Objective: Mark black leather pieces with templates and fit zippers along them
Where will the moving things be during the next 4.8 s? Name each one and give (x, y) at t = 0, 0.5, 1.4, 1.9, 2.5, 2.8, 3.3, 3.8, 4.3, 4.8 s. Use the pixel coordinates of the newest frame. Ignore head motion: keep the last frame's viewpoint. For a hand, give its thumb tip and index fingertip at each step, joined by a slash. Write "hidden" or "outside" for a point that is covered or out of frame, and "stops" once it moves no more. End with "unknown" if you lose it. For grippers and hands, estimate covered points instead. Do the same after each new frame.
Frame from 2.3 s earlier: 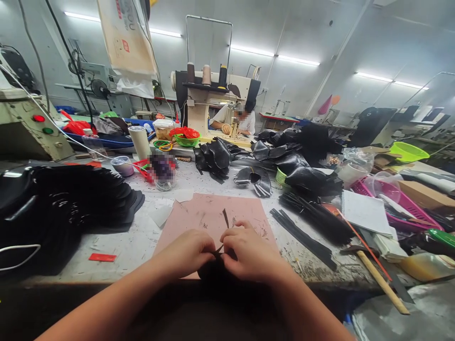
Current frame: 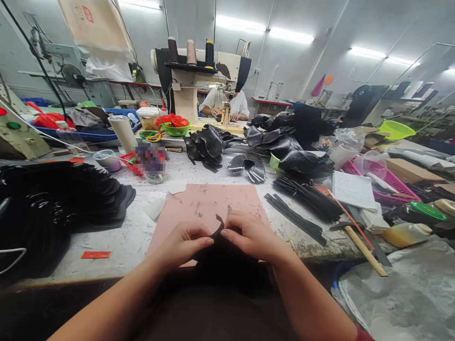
left hand: (213, 241)/(209, 247) (215, 247)/(217, 242) (220, 232)/(215, 237) (217, 235)/(223, 232) (222, 233)/(223, 233) (222, 235)/(223, 235) (220, 227)/(218, 233) (219, 229)/(224, 229) (222, 228)/(218, 233) (222, 229)/(223, 233)
right hand: (224, 233)/(226, 237) (222, 236)/(223, 240) (229, 233)/(234, 237) (228, 233)/(230, 238) (231, 231)/(235, 234) (229, 232)/(232, 237) (230, 232)/(231, 236) (231, 229)/(234, 231) stops

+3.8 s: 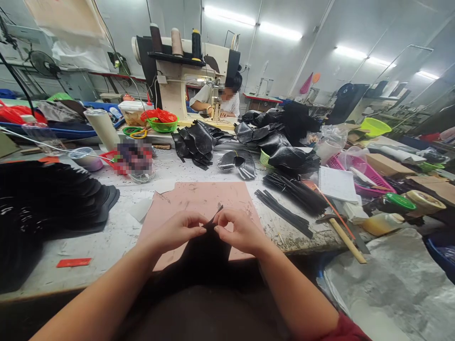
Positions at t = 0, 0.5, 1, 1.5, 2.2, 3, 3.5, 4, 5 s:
black leather piece with zipper: (207, 252) (206, 253) (206, 254) (206, 255) (207, 246) (209, 156) (196, 148) stops
curved black leather piece: hidden hidden hidden hidden hidden hidden outside outside (186, 246)
small white template: (139, 208) (139, 208) (139, 208) (139, 208) (139, 208) (139, 208) (139, 208) (129, 221) (226, 230)
left hand: (206, 231)/(212, 229) (210, 229)/(205, 234) (210, 230)/(211, 233) (210, 227)/(212, 231) (200, 221)/(208, 223) (125, 252)/(114, 223) outside outside (217, 227)/(212, 227)
right hand: (219, 229)/(221, 231) (218, 230)/(220, 232) (216, 229)/(220, 232) (215, 225)/(215, 222) (213, 217)/(209, 215) (208, 121)/(213, 128) (178, 200)/(176, 190) (135, 221)/(132, 213) (232, 226)/(233, 224)

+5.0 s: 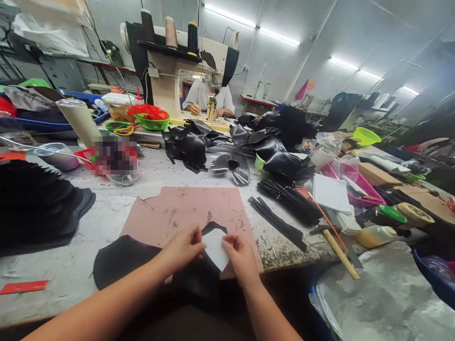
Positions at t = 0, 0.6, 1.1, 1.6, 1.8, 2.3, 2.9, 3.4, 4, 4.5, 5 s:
curved black leather piece: (167, 268) (167, 265) (168, 266) (168, 266) (168, 265) (166, 270) (191, 238) stops
small white template: (215, 247) (214, 239) (213, 238) (214, 233) (209, 234) (205, 238) (215, 198) stops
large white template: (122, 210) (122, 210) (122, 210) (122, 210) (122, 210) (122, 210) (168, 212) (163, 268) (157, 272) (157, 269) (162, 268)
left hand: (206, 243)/(200, 243) (200, 242)/(199, 244) (199, 240)/(199, 243) (197, 239)/(198, 243) (187, 246)/(189, 250) (169, 228)/(171, 231) (156, 217)/(163, 211) (153, 307)/(159, 291) (144, 306)/(154, 295) (150, 307)/(154, 298) (173, 303)/(173, 270)
right hand: (223, 242)/(224, 239) (225, 237)/(219, 232) (224, 237)/(218, 232) (214, 241)/(205, 230) (212, 245)/(201, 233) (201, 259)/(203, 229) (182, 217)/(178, 219) (181, 259)/(181, 252) (180, 263)/(177, 259) (180, 262)/(177, 257) (181, 258)/(179, 254)

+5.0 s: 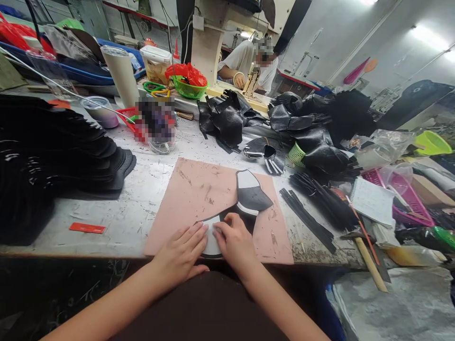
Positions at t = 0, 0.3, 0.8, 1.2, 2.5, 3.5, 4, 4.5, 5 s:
large white template: (212, 237) (210, 235) (187, 201) stops
black zipper: (308, 220) (308, 220) (300, 203) (296, 203) hidden (270, 226) (270, 231) (260, 227) (260, 229)
spare black zipper strips: hidden hidden hidden hidden hidden (274, 211) (274, 215) (261, 205) (256, 205)
left hand: (208, 266)/(208, 239) (190, 285)/(210, 249) unknown
right hand: (217, 230)/(213, 225) (208, 255)/(211, 221) (308, 207)/(303, 204) (303, 206)/(307, 206) (354, 193)/(340, 194) (282, 225)/(285, 227) (284, 229)/(287, 237) (279, 274)/(278, 252) (274, 243)/(271, 234)

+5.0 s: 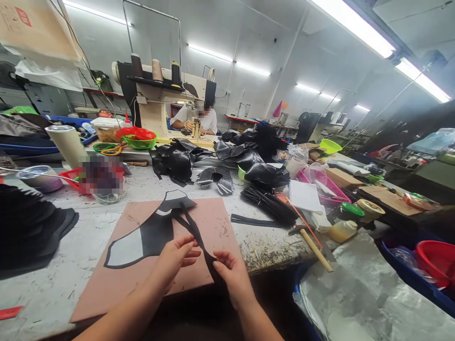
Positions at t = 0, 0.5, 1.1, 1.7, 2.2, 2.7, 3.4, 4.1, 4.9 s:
black zipper: (206, 254) (205, 264) (206, 266) (205, 263) (202, 269) (209, 269) (297, 253) (305, 262) (285, 256)
spare black zipper strips: (195, 232) (198, 248) (209, 242) (208, 240) (207, 239) (207, 232) (180, 243) (221, 204) (221, 197)
left hand: (195, 242)/(196, 239) (191, 235)/(183, 223) (206, 314)/(211, 261) (197, 271)/(193, 280) (195, 264)/(188, 270) (192, 255)/(189, 266) (155, 232)/(157, 228) (226, 204)/(224, 204) (222, 202)/(222, 196)
right hand: (213, 263)/(213, 255) (211, 260)/(214, 251) (211, 265)/(219, 240) (204, 276)/(208, 257) (208, 272)/(205, 270) (223, 262)/(217, 266) (307, 252)/(306, 236) (320, 264)/(317, 255) (300, 259)/(297, 250)

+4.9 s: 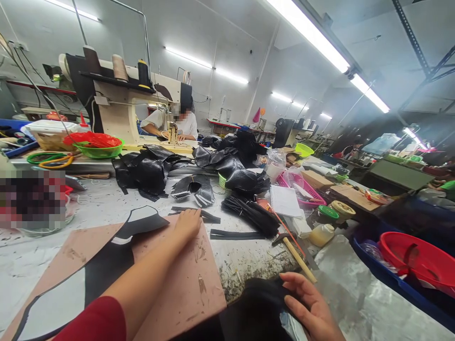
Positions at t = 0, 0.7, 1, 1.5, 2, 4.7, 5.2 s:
curved black leather piece: (110, 263) (110, 263) (110, 263) (110, 263) (100, 284) (113, 309) (110, 309)
black zipper: (270, 289) (193, 309) (129, 335) (125, 340) outside outside outside
spare black zipper strips: (199, 214) (198, 225) stops
left hand: (200, 220)/(201, 213) (171, 317)/(175, 315) outside outside outside outside outside
right hand: (287, 293)/(283, 277) (215, 309)/(208, 288) (177, 312)/(174, 299) (155, 339)/(142, 327) outside outside unknown

